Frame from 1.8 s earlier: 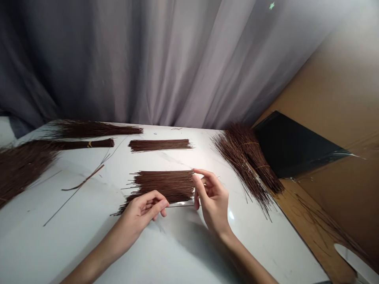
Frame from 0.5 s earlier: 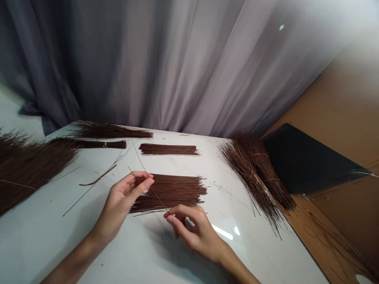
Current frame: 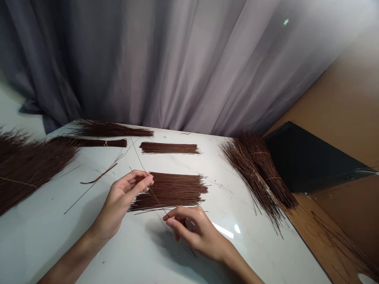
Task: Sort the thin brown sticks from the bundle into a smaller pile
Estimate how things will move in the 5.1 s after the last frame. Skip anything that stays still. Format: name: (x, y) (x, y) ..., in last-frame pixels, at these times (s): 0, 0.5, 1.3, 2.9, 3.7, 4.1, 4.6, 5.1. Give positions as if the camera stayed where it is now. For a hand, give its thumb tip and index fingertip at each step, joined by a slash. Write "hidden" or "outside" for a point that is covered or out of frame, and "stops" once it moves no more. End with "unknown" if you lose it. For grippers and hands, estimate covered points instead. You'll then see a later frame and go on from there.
pair of thin brown sticks: (156, 196) (155, 197) (264, 176) hidden hidden hidden hidden hidden
left hand: (152, 178)/(150, 179) (152, 178)/(151, 177) (168, 201)/(167, 193) unknown
right hand: (169, 221)/(166, 228) (172, 221)/(166, 223) (267, 183)/(265, 180) unknown

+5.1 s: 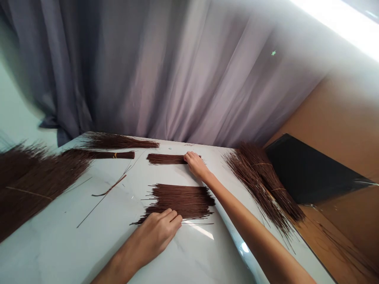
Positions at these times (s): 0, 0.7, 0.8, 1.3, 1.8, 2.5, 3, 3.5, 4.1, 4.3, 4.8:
thin brown stick: (179, 160) (192, 160) (196, 166) (172, 186) (165, 194) (183, 213) (187, 224) (181, 208) (176, 200) (173, 200) (174, 209)
thin brown stick: hidden (181, 189) (177, 185) (173, 193) (172, 195) (193, 219) (194, 218) (193, 217) (192, 219) stops
left hand: (175, 223)/(177, 231) (166, 201)/(175, 197) (167, 197)/(172, 200) (170, 196)/(168, 206) (171, 194)/(170, 204) (188, 231)/(181, 248) (191, 227)/(183, 243) (191, 220)/(186, 236) (182, 207)/(182, 224) (181, 206)/(180, 216) (182, 213)/(180, 223)
right hand: (189, 159)/(185, 162) (201, 159)/(201, 161) (204, 172)/(206, 177) (191, 203)/(190, 207) (188, 209)/(185, 214) (191, 207)/(191, 213) (197, 208)/(195, 215) (197, 204)/(197, 209) (208, 213)/(204, 220) (206, 211)/(200, 215) (208, 208)/(202, 213)

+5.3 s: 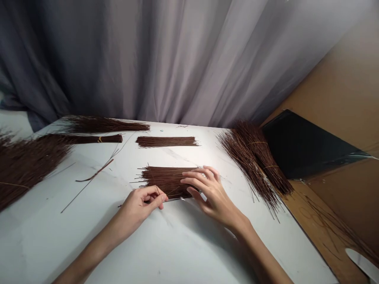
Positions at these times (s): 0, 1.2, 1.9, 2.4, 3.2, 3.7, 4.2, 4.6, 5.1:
thin brown stick: (160, 193) (161, 196) (158, 184) (247, 150) hidden hidden hidden hidden hidden
thin brown stick: (175, 198) (177, 198) (166, 181) (249, 152) hidden hidden hidden hidden hidden
thin brown stick: hidden hidden hidden hidden (168, 167) (157, 168) stops
left hand: (167, 194)/(164, 205) (170, 200)/(164, 210) (165, 185)/(164, 189) (164, 193)/(167, 192) (159, 173)/(165, 176) (154, 173)/(155, 176) (154, 173)/(154, 179) stops
right hand: (192, 188)/(182, 184) (192, 185)/(183, 183) (166, 204)/(162, 199) (251, 157)/(248, 155) (227, 152)/(223, 152) (173, 141)/(172, 141) (173, 141)/(172, 142) (171, 143)/(172, 144) (170, 143)/(170, 141)

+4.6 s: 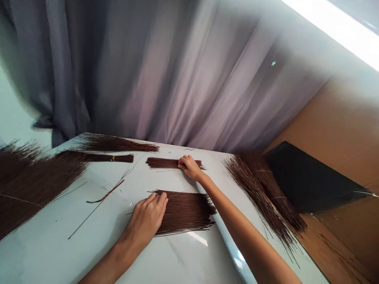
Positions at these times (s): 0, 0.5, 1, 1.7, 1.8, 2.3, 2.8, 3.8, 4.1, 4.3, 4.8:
thin brown stick: hidden hidden (173, 170) (173, 175) (173, 176) (187, 178) (179, 194) (172, 200) stops
thin brown stick: (167, 194) (167, 194) (167, 195) (166, 197) (166, 198) (167, 195) (174, 199) (176, 207) stops
left hand: (164, 199)/(165, 205) (164, 199)/(163, 204) (165, 200)/(164, 206) (165, 201)/(164, 209) (165, 202)/(164, 209) (164, 200)/(164, 207) (172, 202)/(170, 211) (175, 204)/(174, 211) (177, 204)/(174, 212) (177, 203)/(174, 213) (177, 200)/(173, 208)
right hand: (179, 166)/(180, 166) (178, 166)/(178, 164) (176, 171)/(175, 171) (176, 173)/(176, 174) (177, 174)/(178, 175) (189, 177)/(191, 181) (184, 205)/(185, 203) (182, 209)/(186, 205) (181, 209)/(186, 206) (181, 209)/(185, 206) (181, 208)/(181, 215)

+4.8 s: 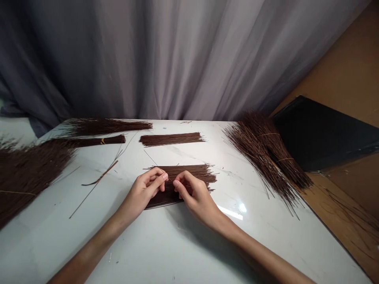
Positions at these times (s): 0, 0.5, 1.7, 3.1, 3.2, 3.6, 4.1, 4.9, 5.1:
thin brown stick: (170, 181) (171, 180) (170, 179) (177, 186) (178, 186) (177, 187) (178, 188) (184, 185) (185, 185)
left hand: (169, 174)/(168, 182) (169, 174)/(168, 183) (170, 174)/(169, 182) (173, 179)/(170, 190) (174, 183)/(171, 195) (174, 179)/(170, 191) (176, 181)/(172, 194) (176, 181)/(177, 191) (176, 180)/(175, 191)
right hand: (175, 181)/(176, 187) (175, 181)/(175, 186) (175, 181)/(175, 188) (184, 189)/(183, 195) (184, 185)/(184, 192) (189, 192)/(185, 199) (191, 187)/(184, 195) (199, 178)/(198, 184) (200, 180)/(199, 185)

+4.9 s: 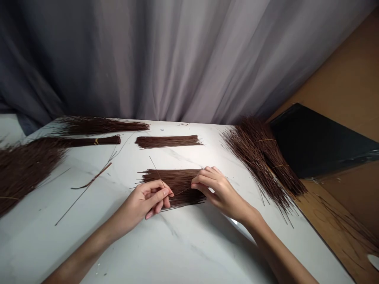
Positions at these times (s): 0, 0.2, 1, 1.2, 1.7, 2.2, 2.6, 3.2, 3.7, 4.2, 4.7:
thin brown stick: (162, 182) (164, 183) (166, 186) (166, 188) (165, 192) (169, 190) (172, 190) (169, 188) (162, 184) (164, 184) (272, 159)
thin brown stick: (179, 192) (180, 191) (181, 195) (179, 194) (177, 191) (181, 187) (180, 187) (175, 190) (167, 190) (170, 188) (274, 162)
left hand: (171, 188)/(171, 198) (171, 186)/(169, 198) (175, 194)/(171, 203) (175, 198)/(174, 205) (172, 192)/(168, 202) (171, 192)/(172, 194) (173, 193)/(171, 197) (172, 190)/(170, 198) (160, 183)/(162, 185) (161, 179)/(166, 179) (167, 194)/(170, 197)
right hand: (195, 185)/(194, 190) (196, 187)/(194, 192) (194, 187)/(187, 182) (183, 193)/(164, 182) (193, 186)/(185, 185) (196, 179)/(190, 165) (194, 172)/(190, 180) (190, 176)/(184, 184) (169, 211)/(169, 218) (177, 201)/(177, 210) (279, 162)/(274, 163)

